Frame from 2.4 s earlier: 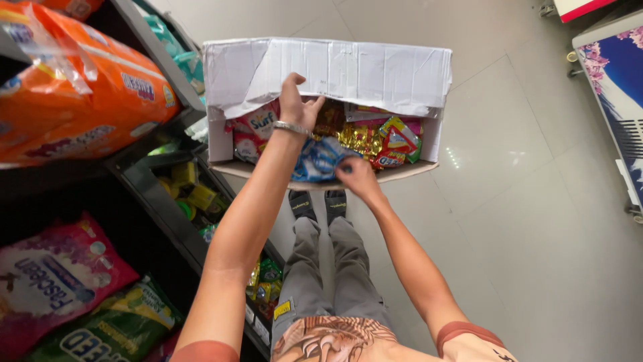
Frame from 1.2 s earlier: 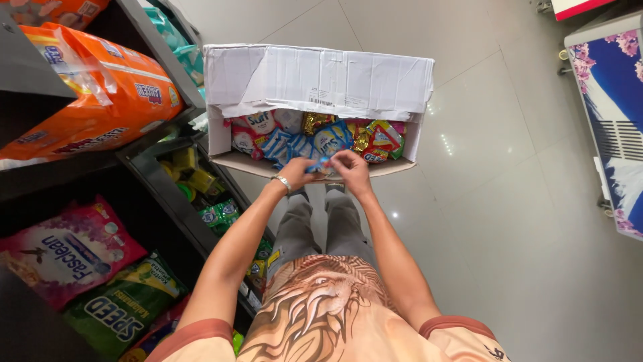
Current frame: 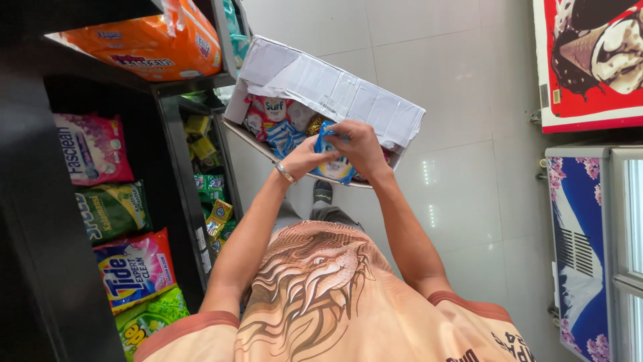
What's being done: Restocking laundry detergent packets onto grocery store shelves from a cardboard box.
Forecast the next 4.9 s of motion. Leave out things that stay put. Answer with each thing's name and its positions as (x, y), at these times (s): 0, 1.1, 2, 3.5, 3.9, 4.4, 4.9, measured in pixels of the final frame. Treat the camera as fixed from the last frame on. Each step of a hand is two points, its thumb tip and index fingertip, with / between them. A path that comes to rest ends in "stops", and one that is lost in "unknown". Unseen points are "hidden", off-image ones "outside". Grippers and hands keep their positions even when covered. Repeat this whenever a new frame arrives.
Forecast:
bunch of blue Surf packets: (332, 153) (295, 161) (290, 166) (310, 139) (305, 139) (297, 135) (300, 138)
left hand: (340, 160)/(344, 146) (302, 175)/(302, 160) (301, 176)/(298, 169) (327, 169)/(328, 141) (324, 170)/(324, 143) (321, 161)/(313, 136) (303, 138)/(302, 129)
right hand: (328, 139)/(329, 130) (324, 119)/(324, 128) (336, 158)/(344, 156) (328, 145)/(337, 118) (348, 142)/(347, 140) (357, 137)/(353, 132) (334, 157)/(356, 121)

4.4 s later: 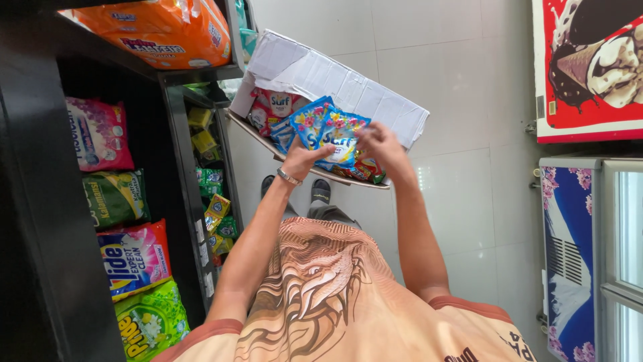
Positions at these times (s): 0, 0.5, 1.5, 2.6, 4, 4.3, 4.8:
bunch of blue Surf packets: (311, 123) (312, 128) (293, 142) (287, 144) (337, 138) (331, 140) (313, 113)
blue Surf packet: (342, 137) (339, 131) (295, 143) (289, 145) (337, 142) (332, 144) (315, 116)
blue Surf packet: hidden hidden (336, 132) (334, 144) (382, 130) (379, 132) (383, 142)
left hand: (334, 149)/(327, 125) (315, 127)/(314, 119) (306, 153)/(298, 138) (298, 153)/(294, 143) (339, 164)/(346, 126) (331, 162)/(336, 126) (322, 139)/(325, 102)
right hand: (370, 127)/(366, 124) (350, 144)/(372, 111) (324, 143)/(327, 141) (341, 141)/(344, 142) (389, 120)/(386, 107) (391, 122)/(388, 115) (389, 121)/(390, 117)

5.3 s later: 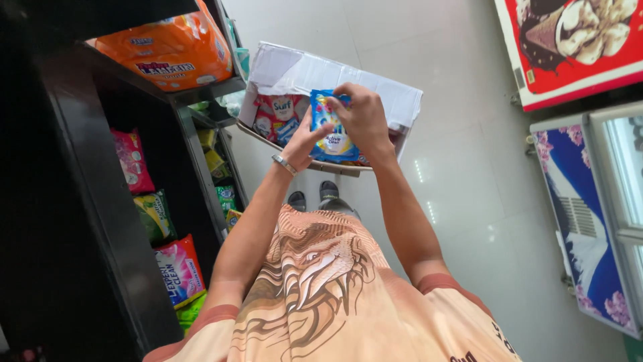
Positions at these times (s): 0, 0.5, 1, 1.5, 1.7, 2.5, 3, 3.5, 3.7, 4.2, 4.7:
bunch of blue Surf packets: (333, 126) (336, 115) (462, 153) (420, 125) (346, 104) (283, 128) (335, 128) (342, 149) (335, 153) (293, 173) (285, 177)
blue Surf packet: (336, 127) (335, 115) (460, 152) (416, 124) (342, 104) (283, 128) (334, 128) hidden hidden hidden hidden
blue Surf packet: hidden hidden hidden hidden hidden (341, 140) (367, 135) (372, 153) (357, 158) (292, 175) (283, 178)
left hand: (320, 117)/(331, 105) (331, 123)/(335, 109) (453, 170)/(461, 151) (419, 149)/(426, 126) (355, 125)/(352, 99) (299, 136)/(285, 124) (346, 141)/(322, 114) (353, 158)/(354, 137) (331, 149)/(346, 139) (299, 177)/(296, 167) (290, 179)/(286, 170)
right hand: (331, 100)/(336, 93) (342, 118)/(369, 95) (477, 158)/(498, 152) (448, 137)/(466, 120) (383, 121)/(383, 112) (351, 148)/(351, 143) (367, 135)/(360, 125) (357, 133)/(354, 124) (337, 137)/(338, 129) (327, 141)/(329, 137) (327, 159)/(332, 152)

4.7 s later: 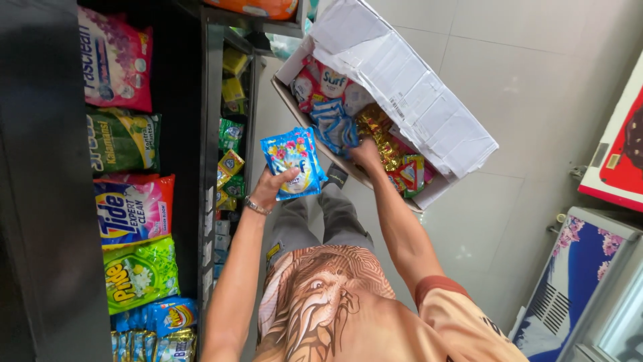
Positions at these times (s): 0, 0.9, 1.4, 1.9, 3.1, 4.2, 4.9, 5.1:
bunch of blue Surf packets: (292, 164) (338, 156) (310, 159) (300, 157) (332, 165) (301, 176) stops
blue Surf packet: (344, 136) (341, 164) (309, 159) (299, 157) hidden hidden hidden hidden
blue Surf packet: hidden hidden (349, 132) (356, 135) (333, 174) (299, 177) stops
blue Surf packet: hidden hidden hidden hidden hidden (347, 144) (349, 141) (368, 141)
left hand: (296, 170)/(297, 155) (316, 140)/(339, 135) (305, 165)/(314, 150) (296, 164)/(296, 147) (308, 163)/(327, 150) (288, 180)/(299, 165) (293, 181)/(302, 163) (293, 175)/(304, 161)
right hand: (349, 147)/(357, 142) (337, 153)/(341, 138) (359, 131)/(363, 118) (359, 137)/(364, 130) (335, 182)/(345, 156) (350, 160)/(351, 156) (347, 155)/(348, 147) (377, 143)/(378, 140)

